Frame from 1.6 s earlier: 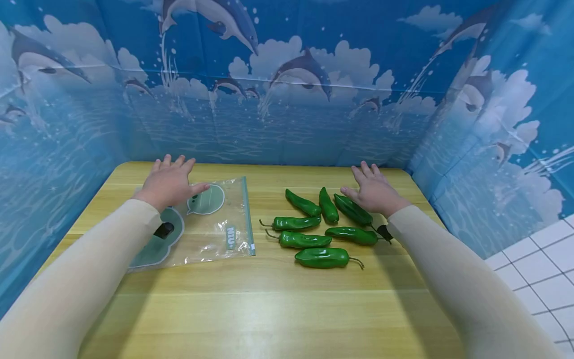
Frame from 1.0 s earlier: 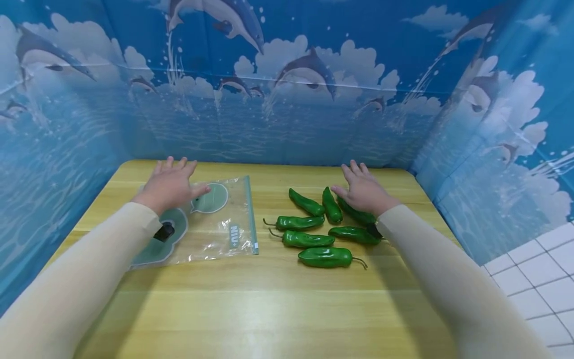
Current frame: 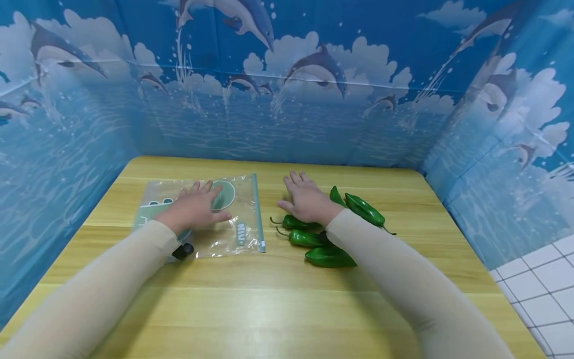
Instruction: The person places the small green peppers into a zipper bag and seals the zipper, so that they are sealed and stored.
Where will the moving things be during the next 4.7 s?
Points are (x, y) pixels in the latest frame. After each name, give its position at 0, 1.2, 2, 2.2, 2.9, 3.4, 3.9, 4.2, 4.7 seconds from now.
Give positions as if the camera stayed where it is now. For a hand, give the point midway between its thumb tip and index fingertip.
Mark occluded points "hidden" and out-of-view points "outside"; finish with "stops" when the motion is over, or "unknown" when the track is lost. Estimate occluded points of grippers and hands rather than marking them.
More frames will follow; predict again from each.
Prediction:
right hand: (290, 190) (268, 219) (264, 223) unknown

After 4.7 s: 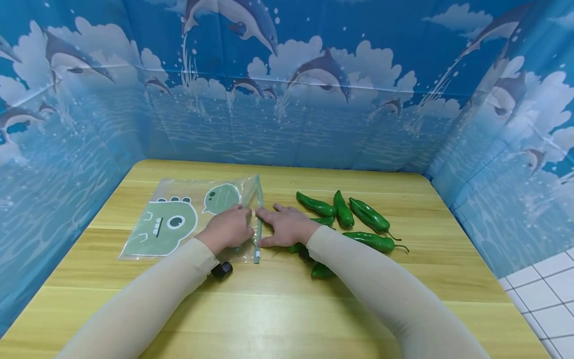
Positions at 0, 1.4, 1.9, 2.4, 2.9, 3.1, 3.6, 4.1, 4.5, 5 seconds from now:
left hand: (259, 220) (252, 215) (248, 213) (252, 221) (247, 219) (244, 218) (243, 218) stops

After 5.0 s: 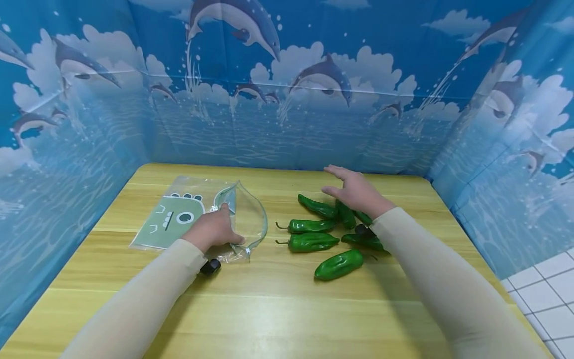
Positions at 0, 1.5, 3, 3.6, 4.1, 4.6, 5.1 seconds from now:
small green pepper: (366, 217) (369, 215) (371, 215) (372, 214) (347, 193) (284, 196) (258, 207)
right hand: (331, 179) (381, 217) (382, 216) (382, 215) (359, 193) (297, 195) (272, 206)

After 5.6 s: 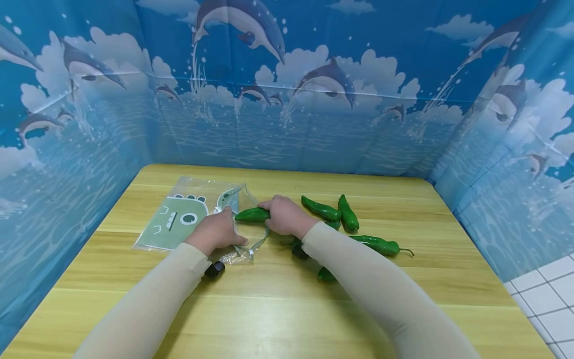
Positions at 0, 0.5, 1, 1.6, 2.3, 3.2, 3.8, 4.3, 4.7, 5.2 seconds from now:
small green pepper: (256, 215) (252, 216) (254, 217) (253, 217) (249, 224) (248, 224) (245, 223) (242, 222) stops
right hand: (270, 213) (268, 219) (270, 217) (269, 216) (265, 221) (264, 222) (260, 222) stops

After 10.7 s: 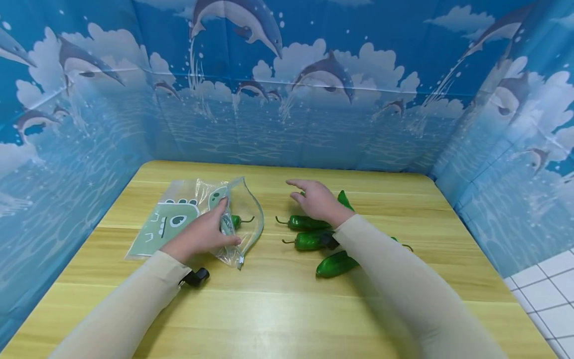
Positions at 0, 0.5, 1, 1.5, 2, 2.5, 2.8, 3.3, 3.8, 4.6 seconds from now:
small green pepper: (344, 201) (346, 209) (345, 207) (345, 208) (345, 209) (345, 207) (337, 186) (282, 205) (267, 220) (255, 227)
right hand: (296, 188) (347, 199) (350, 207) (351, 210) (351, 210) (353, 206) (345, 189) (294, 205) (280, 221) (267, 226)

